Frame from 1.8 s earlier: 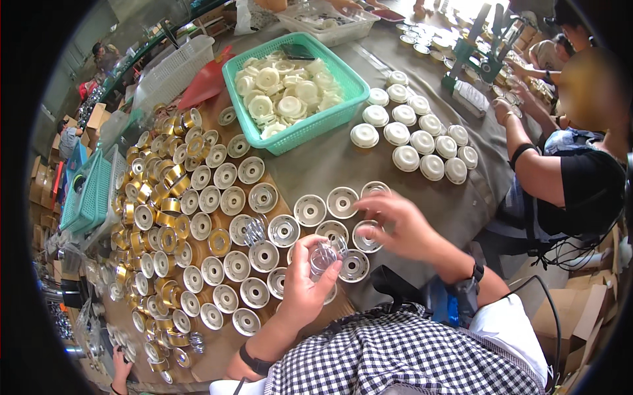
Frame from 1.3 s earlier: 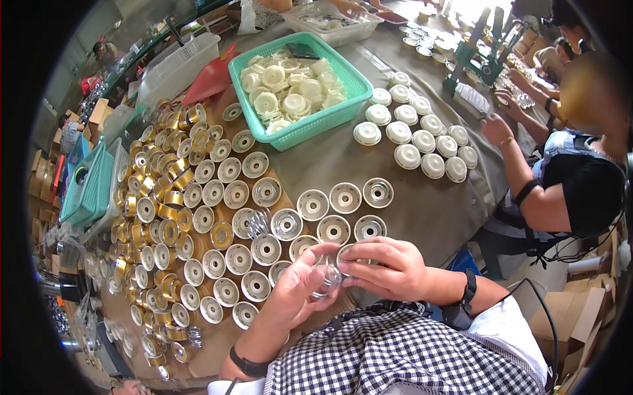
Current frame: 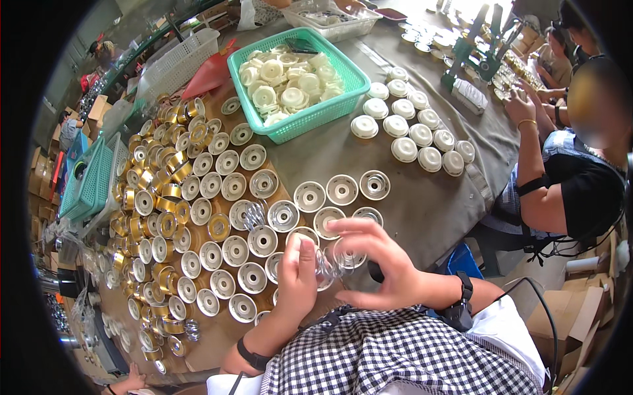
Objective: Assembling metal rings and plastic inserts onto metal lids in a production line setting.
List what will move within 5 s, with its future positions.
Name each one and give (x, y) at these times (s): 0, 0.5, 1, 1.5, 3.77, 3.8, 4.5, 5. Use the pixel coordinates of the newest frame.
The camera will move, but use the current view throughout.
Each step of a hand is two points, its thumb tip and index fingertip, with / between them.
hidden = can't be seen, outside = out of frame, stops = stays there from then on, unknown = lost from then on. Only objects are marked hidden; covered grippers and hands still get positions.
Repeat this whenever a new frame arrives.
bunch of metal spring rings: (324, 267) (321, 282) (309, 199) hidden hidden hidden hidden hidden
bunch of metal spring rings: (254, 216) (254, 216) (254, 216) (254, 216) (306, 266) (307, 265) (278, 310) (299, 267)
left hand: (306, 239)/(316, 255) (307, 255)/(327, 282) (315, 202)/(300, 190) (332, 202)/(309, 182) (312, 271)/(289, 250) (312, 272)/(288, 250) (268, 279)/(295, 316) (281, 251)/(291, 253)
right hand: (339, 296)/(331, 263) (359, 283)/(339, 264) (347, 202)/(347, 179) (341, 201)/(342, 177) (321, 253)/(307, 240) (322, 255)/(306, 246) (349, 241)/(334, 215) (313, 269)/(304, 230)

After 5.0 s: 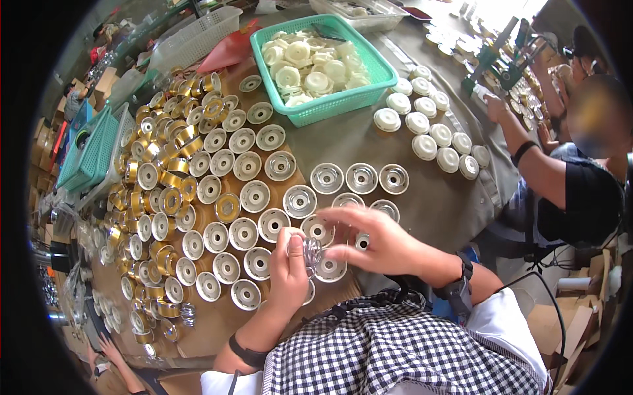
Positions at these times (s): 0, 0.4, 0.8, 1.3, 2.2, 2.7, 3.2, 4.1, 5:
bunch of metal spring rings: (311, 255) (322, 249) (311, 269) (299, 291) (312, 276) hidden hidden hidden hidden
left hand: (296, 236)/(303, 240) (327, 262)/(312, 239) (302, 259)/(316, 257) (311, 295)/(306, 288) (300, 267)/(306, 238) (262, 253)/(250, 234) (275, 242)/(265, 218) (294, 84)/(295, 81) (272, 211)/(275, 194)
right hand: (329, 257)/(323, 217) (339, 264)/(331, 232) (346, 270)/(321, 254) (338, 244)/(323, 219) (331, 295)/(311, 269) (288, 241)/(283, 223) (287, 233)/(282, 216) (317, 104)/(312, 79) (416, 233)/(426, 205)

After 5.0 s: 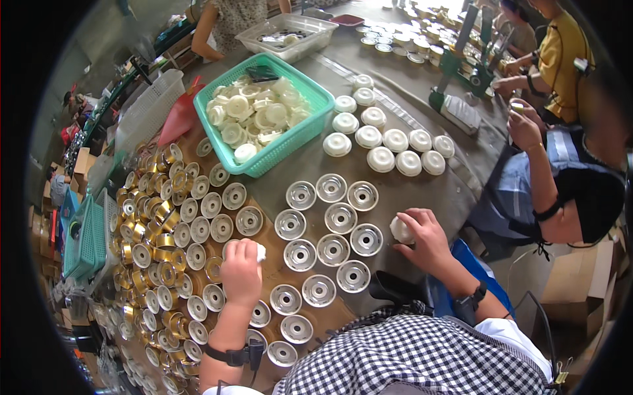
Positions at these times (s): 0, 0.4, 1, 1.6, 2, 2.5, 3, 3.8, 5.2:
round metal lid: (331, 188) (331, 188) (331, 188) (331, 188) (331, 188) (331, 188) (331, 188) (332, 190) (355, 185)
round metal lid: (340, 218) (340, 218) (340, 218) (340, 218) (344, 216) (383, 176) hidden hidden hidden
round metal lid: (366, 239) (366, 239) (366, 239) (366, 239) (370, 239) (407, 181) hidden hidden hidden
white plastic insert: (402, 228) (406, 214) (362, 194) (362, 194) (362, 194) (362, 194) hidden hidden hidden
white plastic insert: (257, 253) (270, 269) (260, 255) (343, 217) (344, 215) (382, 175) hidden hidden hidden
white plastic insert: (405, 234) (410, 235) (410, 235) (386, 237) (369, 236) (407, 178) hidden hidden hidden
white plastic insert: hidden hidden hidden hidden hidden hidden (263, 144) (298, 176) (324, 181)
white plastic insert: hidden hidden hidden hidden hidden hidden hidden (330, 188) (355, 183)
left hand: (258, 262)/(255, 247) (277, 277)/(267, 252) (266, 270)/(260, 237) (345, 232)/(344, 205) (348, 230)/(344, 206) (384, 185)/(379, 166) (263, 158)/(255, 145) (307, 188)/(297, 157) (272, 149)/(263, 134)
right hand: (400, 245)/(401, 217) (404, 229)/(406, 205) (399, 238)/(393, 207) (382, 257)/(387, 227) (371, 255)/(371, 232) (408, 192)/(412, 170) (274, 137)/(260, 130) (332, 181)/(328, 173) (296, 136)/(301, 113)

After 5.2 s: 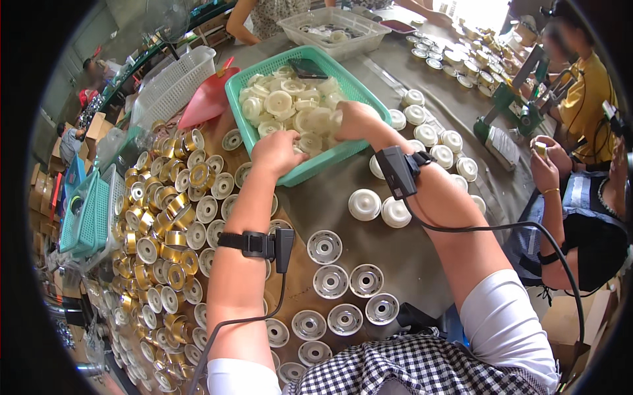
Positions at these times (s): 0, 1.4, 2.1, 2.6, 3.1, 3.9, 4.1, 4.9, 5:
white plastic insert: hidden (288, 292) (288, 293) (349, 309) (363, 304) (379, 308) (379, 313) stops
white plastic insert: hidden (449, 262) (434, 298) (385, 319) (408, 313) stops
white plastic insert: hidden (406, 273) (406, 273) (406, 273) (429, 261) (365, 276) (365, 279) stops
white plastic insert: hidden hidden hidden hidden (420, 291) (420, 291) (416, 291) (400, 289) (346, 305)
white plastic insert: hidden (449, 249) (449, 249) (449, 249) (449, 249) (449, 249) (449, 249) (435, 241) (395, 243)
left hand: (306, 156)/(297, 138) (295, 304)/(288, 282) (296, 303)/(285, 283) (352, 320)/(352, 300) (364, 317)/(363, 298) (379, 320)/(377, 300) (384, 327)/(378, 310) (379, 274)/(375, 265) (335, 287)/(327, 275)
right hand: (334, 145)/(340, 120) (439, 258)/(452, 238) (417, 293)/(431, 272) (385, 302)/(390, 283) (426, 258)/(428, 246) (361, 285)/(363, 257) (368, 285)/(371, 256) (427, 253)/(435, 228) (391, 252)/(393, 226)

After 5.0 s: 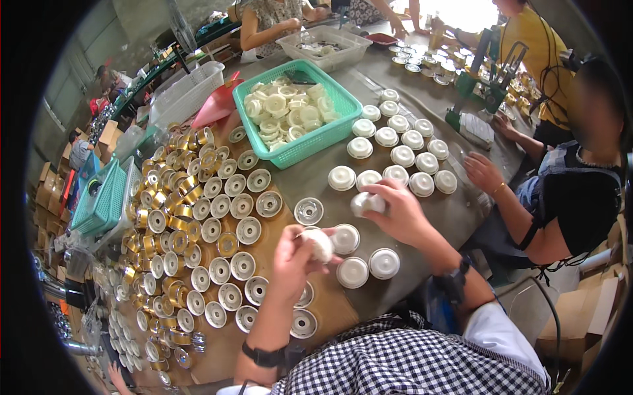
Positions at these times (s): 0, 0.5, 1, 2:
white plastic insert: (316, 245) (268, 261) (313, 242) (316, 244)
white plastic insert: (367, 204) (331, 207) (324, 198) (353, 212)
left hand: (312, 238)/(306, 230) (258, 262)/(268, 254) (325, 257)/(313, 246) (327, 255)/(320, 240)
right hand: (366, 216)/(366, 191) (333, 218)/(329, 197) (323, 204)/(318, 187) (358, 224)/(353, 199)

